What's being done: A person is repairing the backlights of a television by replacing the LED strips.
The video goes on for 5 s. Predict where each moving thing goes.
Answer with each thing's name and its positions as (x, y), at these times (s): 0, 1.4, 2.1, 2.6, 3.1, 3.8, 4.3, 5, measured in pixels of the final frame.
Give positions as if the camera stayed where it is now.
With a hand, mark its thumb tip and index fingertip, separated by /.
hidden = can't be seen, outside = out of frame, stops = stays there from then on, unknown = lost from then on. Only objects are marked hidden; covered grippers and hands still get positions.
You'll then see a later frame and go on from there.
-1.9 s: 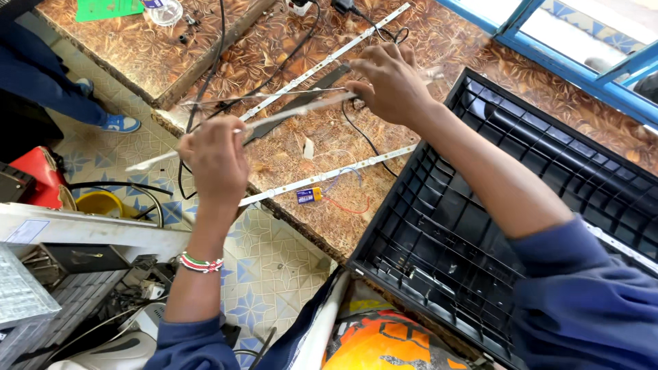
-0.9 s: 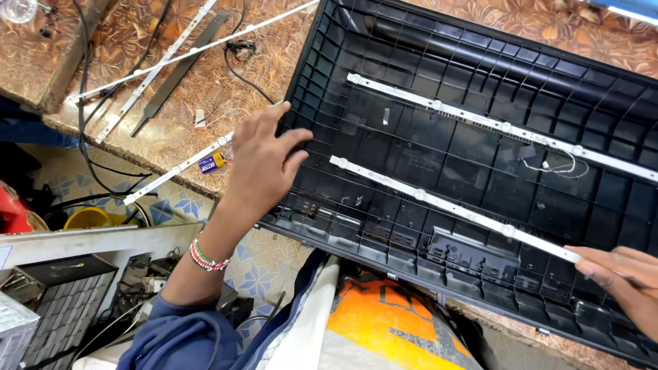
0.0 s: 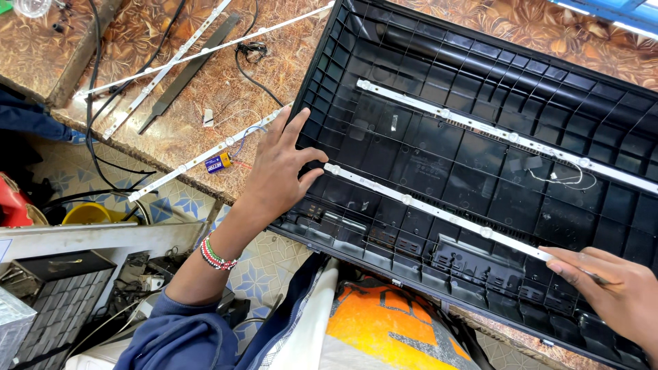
white LED backlight strip: (448, 217) (471, 215) (490, 222) (483, 225) (484, 221) (481, 219) (480, 222) (474, 217)
left hand: (320, 170)/(323, 163) (331, 165)/(334, 162) (333, 165)/(339, 163) (373, 215)/(371, 179) (371, 212)/(374, 181) (456, 263)/(460, 210) (458, 251)/(462, 210) (460, 255)/(463, 207)
right hand: (559, 269)/(545, 247) (598, 277)/(599, 257) (591, 264)/(567, 242) (574, 266)/(556, 246) (576, 261)/(571, 245) (584, 264)/(575, 244) (592, 272)/(561, 246) (584, 258)/(585, 251)

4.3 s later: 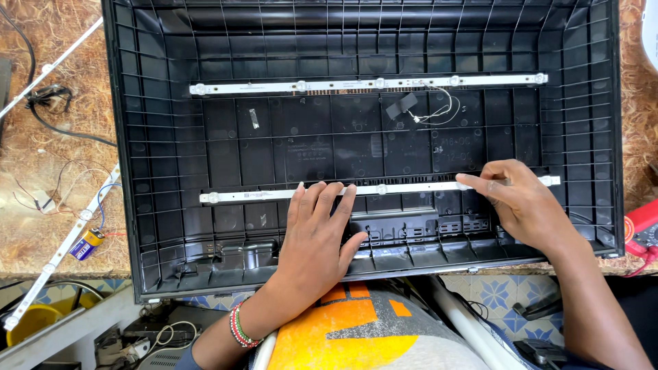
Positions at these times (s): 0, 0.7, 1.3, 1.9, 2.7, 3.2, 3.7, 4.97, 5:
white LED backlight strip: (380, 189) (372, 188) (374, 186) (380, 185) (372, 183) (364, 191) (386, 186) (366, 190) (365, 190)
left hand: (365, 232)/(354, 190) (370, 235)/(352, 188) (366, 235)/(352, 187) (358, 239)/(349, 189) (355, 233)/(345, 188) (229, 229)/(176, 209) (237, 221)/(184, 198) (281, 198)/(277, 188) (281, 197)/(277, 188)
right hand: (496, 188)/(461, 178) (484, 180)/(482, 174) (513, 180)/(513, 160) (555, 174)/(553, 162) (530, 171)/(539, 168) unknown

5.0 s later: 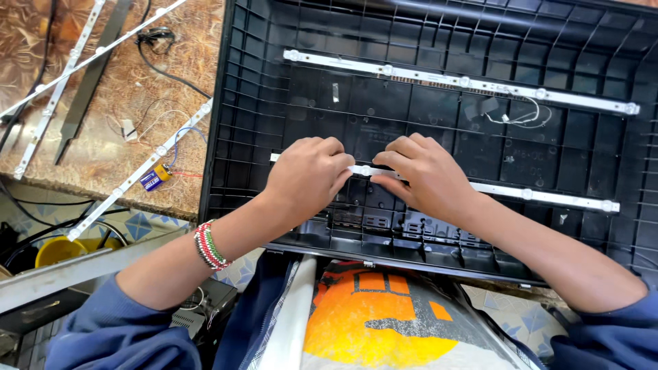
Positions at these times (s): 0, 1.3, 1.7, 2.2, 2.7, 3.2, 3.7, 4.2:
left hand: (351, 173)/(348, 164) (272, 168)/(282, 155) (285, 180)/(295, 165) (308, 168)/(307, 158) (308, 168)/(310, 164) (309, 174)/(314, 170) (312, 175)/(314, 171) (302, 167)/(306, 160)
right hand: (375, 177)/(375, 160) (372, 178)/(367, 167) (368, 185)/(350, 170) (341, 185)/(334, 168) (327, 179)/(325, 163) (325, 188)/(323, 165) (326, 174)/(323, 164) (328, 174)/(326, 161)

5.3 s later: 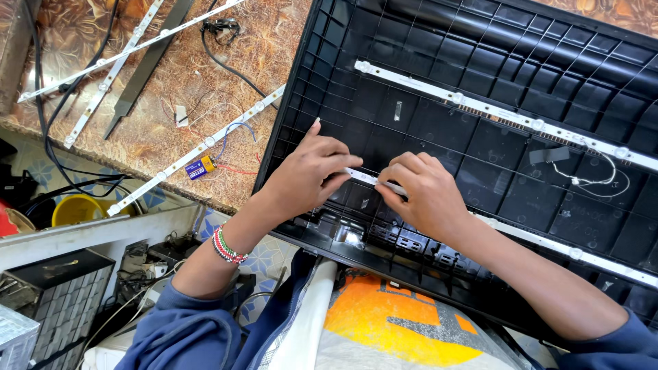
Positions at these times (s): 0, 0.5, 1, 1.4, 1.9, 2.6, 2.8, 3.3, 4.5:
white LED backlight strip: (491, 223) (491, 221) (494, 224) (487, 218) (496, 225) (535, 256) (524, 247) (539, 250) (531, 245)
left hand: (348, 175)/(359, 166) (342, 174)/(337, 115) (339, 172)/(339, 164) (340, 180)/(340, 155) (355, 182)/(345, 150) (501, 304)/(498, 276) (475, 291)/(473, 264) (493, 335)/(488, 300) (486, 329)/(487, 294)
right hand: (377, 187)/(380, 181) (379, 185)/(382, 177) (379, 194)/(384, 181) (575, 227)/(587, 203) (620, 232)/(656, 200) (549, 231)/(549, 232) (550, 247)/(542, 245) (534, 241)/(533, 238) (513, 236)/(514, 230)

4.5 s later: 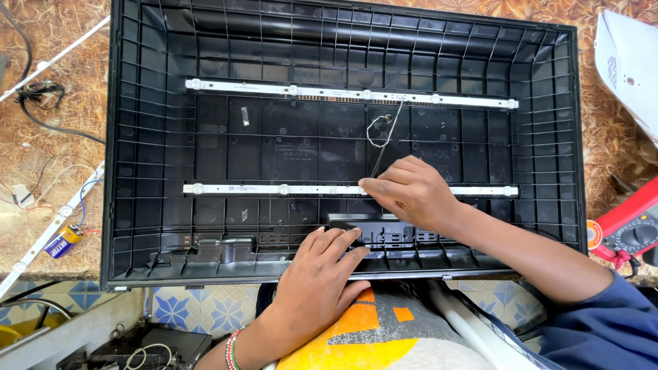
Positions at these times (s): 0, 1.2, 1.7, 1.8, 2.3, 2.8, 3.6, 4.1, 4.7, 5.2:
white LED backlight strip: (352, 190) (353, 190) (352, 190) (354, 192) (355, 192) (371, 194) (406, 68) (363, 62) (376, 66) (376, 66)
left hand: (371, 283)/(366, 251) (371, 282)/(367, 251) (243, 197)/(243, 173) (225, 192)/(229, 174) (238, 202)/(238, 181) (248, 203)/(249, 188) (200, 103)/(173, 68) (192, 87)/(192, 83) (190, 92)/(194, 78) (189, 86)/(192, 84)
right hand: (367, 191)/(363, 185) (369, 193)/(370, 188) (434, 201)/(433, 188) (448, 202)/(448, 187) (463, 198)/(463, 189) (462, 204)/(457, 187) (527, 116)/(524, 108) (471, 76)/(469, 62) (509, 106)/(506, 98) (516, 99)/(512, 86)

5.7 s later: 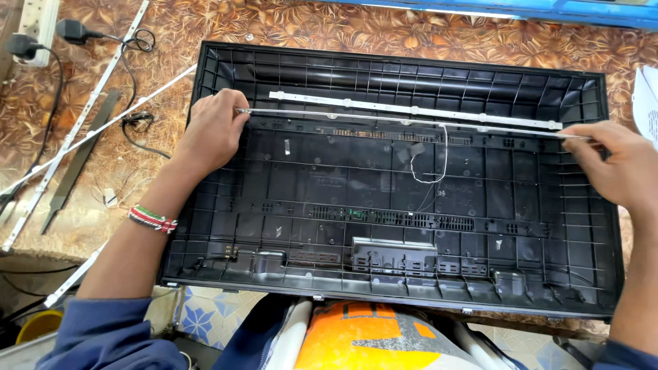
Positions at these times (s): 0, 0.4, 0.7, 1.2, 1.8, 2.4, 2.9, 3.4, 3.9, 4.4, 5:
white LED strip with attached wires: (403, 121) (404, 157) (377, 177) (469, 169) (412, 228) (402, 220) (399, 213) (393, 211) (398, 201) stops
left hand: (243, 116)/(242, 114) (218, 128)/(220, 116) (187, 31)/outside (443, 250)/(435, 213) (316, 240)/(323, 228) (234, 222)/(224, 199) (238, 206)/(234, 204) (320, 195)/(320, 181) (366, 138)/(366, 135) (361, 126)/(358, 131) (358, 129)/(356, 134)
right hand: (569, 142)/(566, 132) (601, 194)/(590, 183) (492, 294)/(458, 279) (391, 272)/(389, 259) (502, 241)/(479, 220) (494, 229)/(478, 208) (477, 226)/(460, 206) stops

